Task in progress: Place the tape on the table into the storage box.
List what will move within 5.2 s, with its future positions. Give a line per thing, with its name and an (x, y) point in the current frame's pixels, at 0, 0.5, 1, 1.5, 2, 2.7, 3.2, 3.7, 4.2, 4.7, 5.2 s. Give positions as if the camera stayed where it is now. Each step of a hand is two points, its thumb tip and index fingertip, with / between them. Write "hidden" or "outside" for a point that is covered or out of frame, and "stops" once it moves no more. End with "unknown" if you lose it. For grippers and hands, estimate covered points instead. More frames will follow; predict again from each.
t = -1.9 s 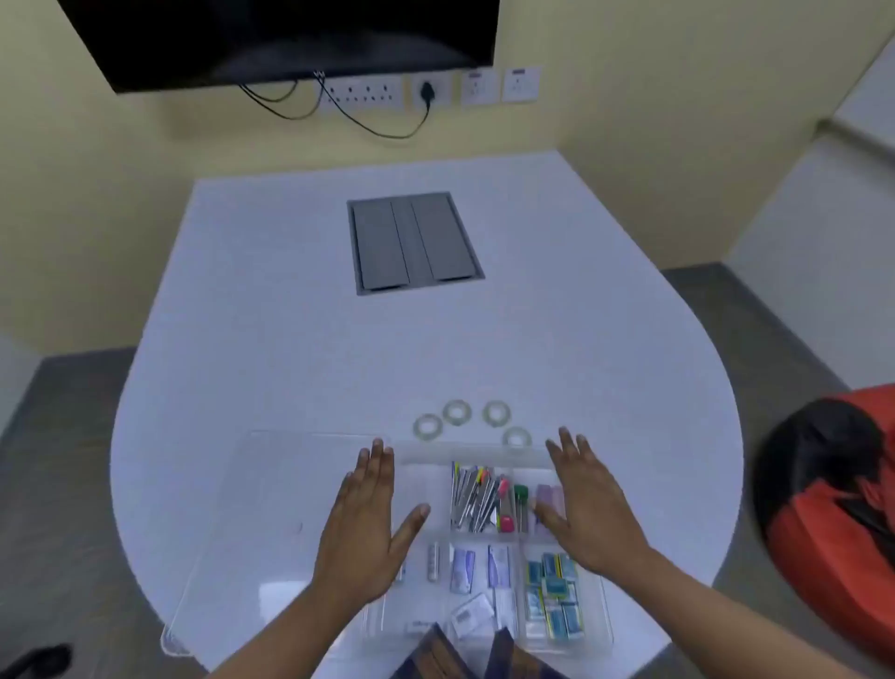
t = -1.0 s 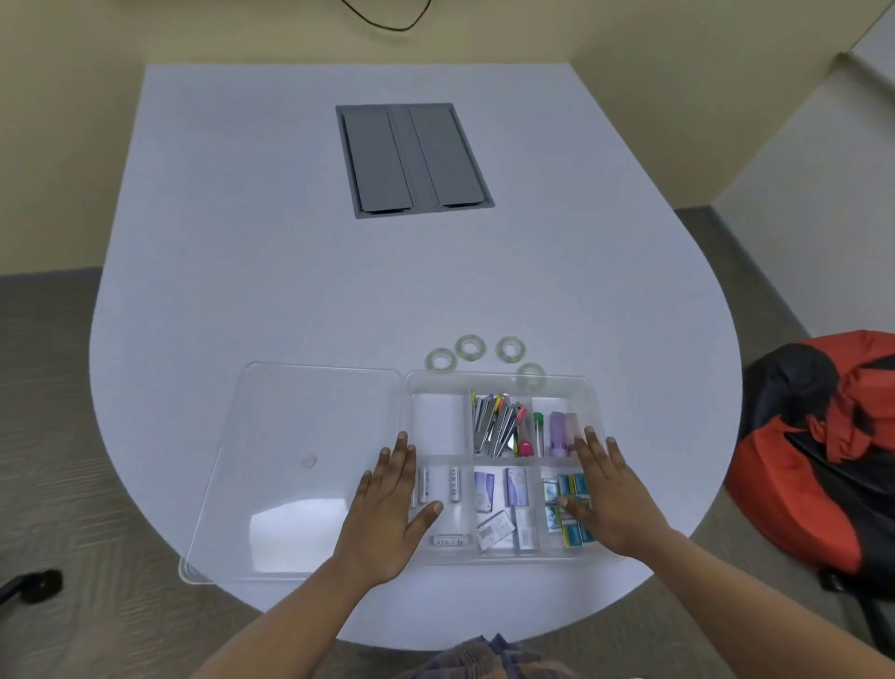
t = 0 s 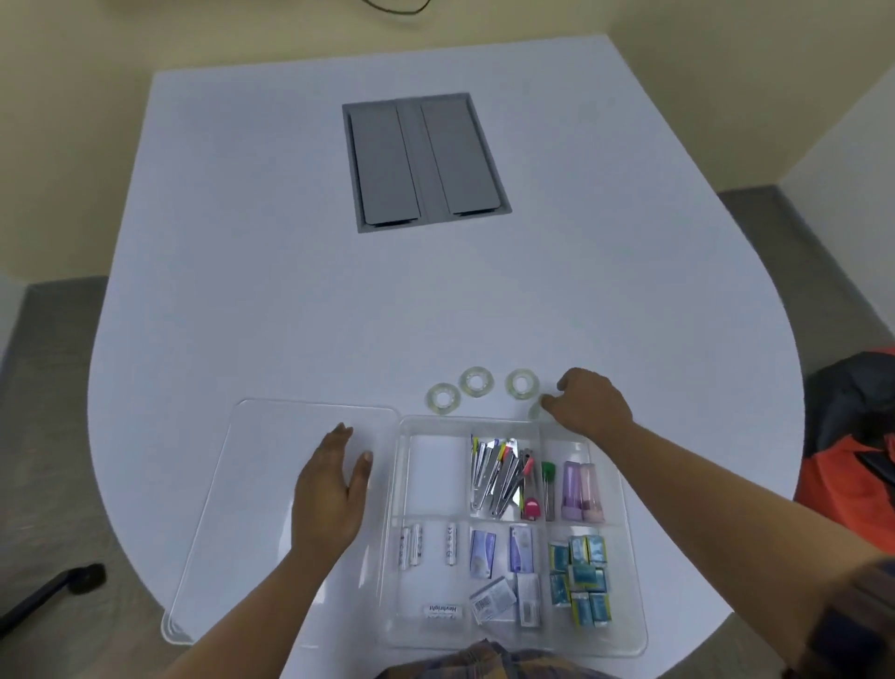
clear tape roll: (540, 410) (498, 436) (449, 466) (442, 497) stops
clear tape roll: (443, 399) (443, 399) (443, 399) (443, 399) (443, 399) (438, 393) (430, 435) (428, 480) stops
clear tape roll: (522, 384) (522, 384) (522, 384) (522, 384) (522, 384) (522, 384) (522, 384) (522, 384) (518, 377) (502, 369) (449, 462)
left hand: (365, 454)/(345, 425) (373, 484)/(326, 445) stops
right hand: (541, 398)/(559, 394) (531, 414)/(555, 405) (445, 485)/(434, 442) (461, 497)/(439, 476) (430, 426)/(428, 409) (450, 400)/(435, 374) (428, 452)/(433, 414) (435, 485)/(437, 460) (504, 385)/(514, 359) (491, 383)/(500, 357) (450, 481)/(442, 439)

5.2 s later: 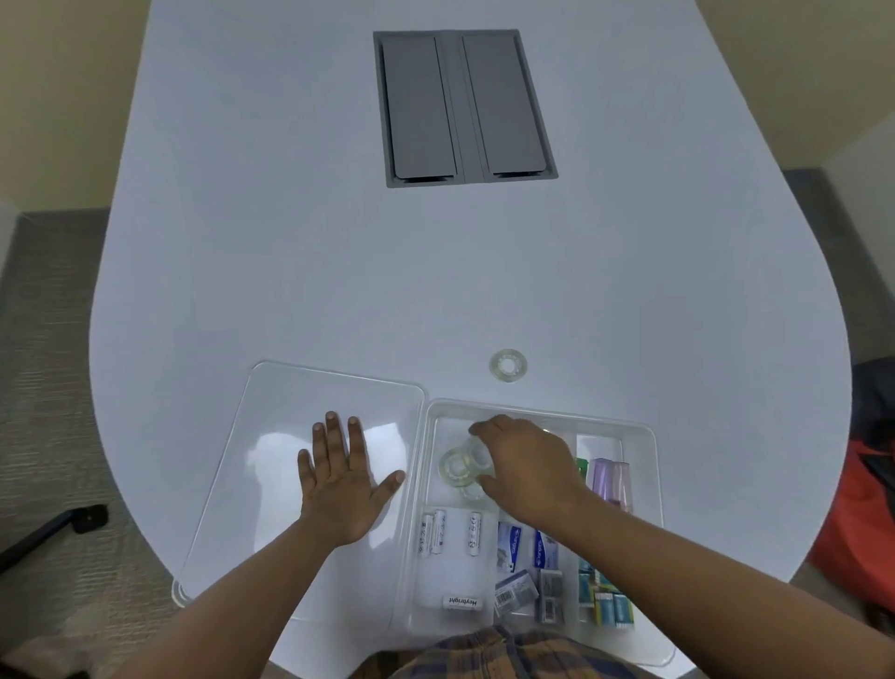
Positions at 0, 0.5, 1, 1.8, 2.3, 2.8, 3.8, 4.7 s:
clear tape roll: (508, 365) (508, 365) (511, 364) (496, 362) (453, 406) (455, 453) hidden (450, 460)
left hand: (399, 468)/(345, 418) (396, 451)/(351, 411) (507, 371)/(508, 356) (494, 370)/(489, 361) (460, 429)/(452, 419) (457, 482)/(440, 465) (467, 461)/(446, 456) (381, 521)/(334, 468)
right hand: (480, 472)/(472, 426) (512, 450)/(520, 409) (517, 455)/(530, 401) (522, 454)/(533, 400) (523, 453)/(533, 400) (518, 456)/(530, 402) (536, 524)/(535, 476) (479, 489)/(484, 464)

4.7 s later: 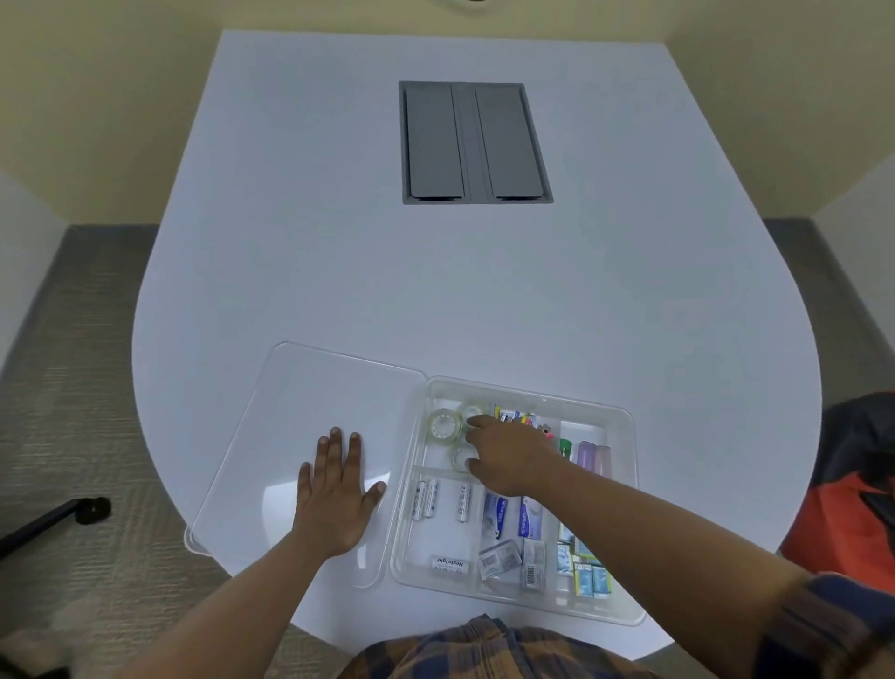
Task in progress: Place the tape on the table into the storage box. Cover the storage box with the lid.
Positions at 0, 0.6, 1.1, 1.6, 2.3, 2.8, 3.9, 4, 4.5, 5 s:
clear tape roll: (473, 417) (460, 451) (461, 459) hidden hidden (458, 454) stops
left hand: (380, 479)/(341, 433) (380, 481)/(339, 435) (382, 476)/(340, 436) (381, 483)/(347, 436) (382, 483)/(346, 435) (381, 483)/(344, 437) (381, 483)/(345, 434) (375, 483)/(349, 436) (261, 500)/(189, 478) (243, 482)/(228, 474)
right hand: (471, 458)/(476, 440) (468, 461)/(486, 476) (465, 427)/(465, 412) (441, 436)/(459, 418) (440, 437)/(459, 419) (460, 435)/(472, 424) (481, 514)/(476, 471) (484, 519)/(482, 468) (483, 525)/(486, 465) (461, 543)/(484, 462)

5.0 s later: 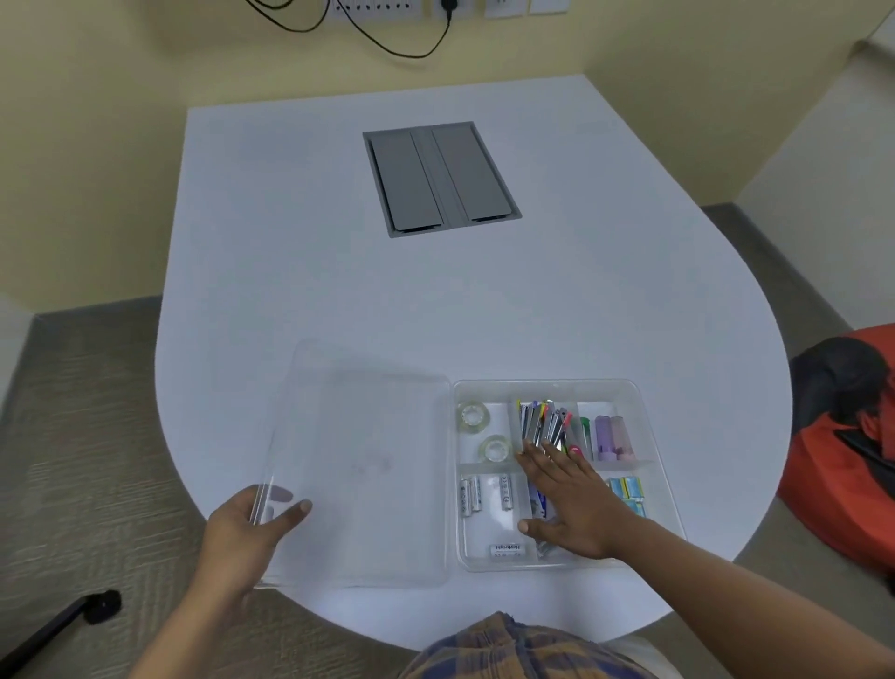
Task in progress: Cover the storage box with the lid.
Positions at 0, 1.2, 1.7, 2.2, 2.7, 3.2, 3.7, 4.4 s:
clear plastic lid: (361, 469) (592, 445) (569, 477) (567, 479) (557, 480) (560, 472) (554, 473) (550, 441)
clear compartment storage box: (559, 473) (559, 473) (559, 473) (559, 473) (559, 473) (559, 473) (559, 473) (552, 446)
left hand: (311, 501)/(294, 497) (592, 559)/(536, 441) (472, 484)/(444, 470) (474, 485)/(454, 470) (463, 488)/(448, 471) (497, 502)/(459, 399) (464, 506)/(471, 396) (483, 511)/(471, 516)
right hand: (518, 520)/(521, 446) (719, 460)/(693, 432) (697, 497)/(677, 468) (683, 503)/(680, 473) (672, 512)/(670, 491) (643, 487)/(658, 415) (624, 487)/(631, 393) (652, 497)/(646, 496)

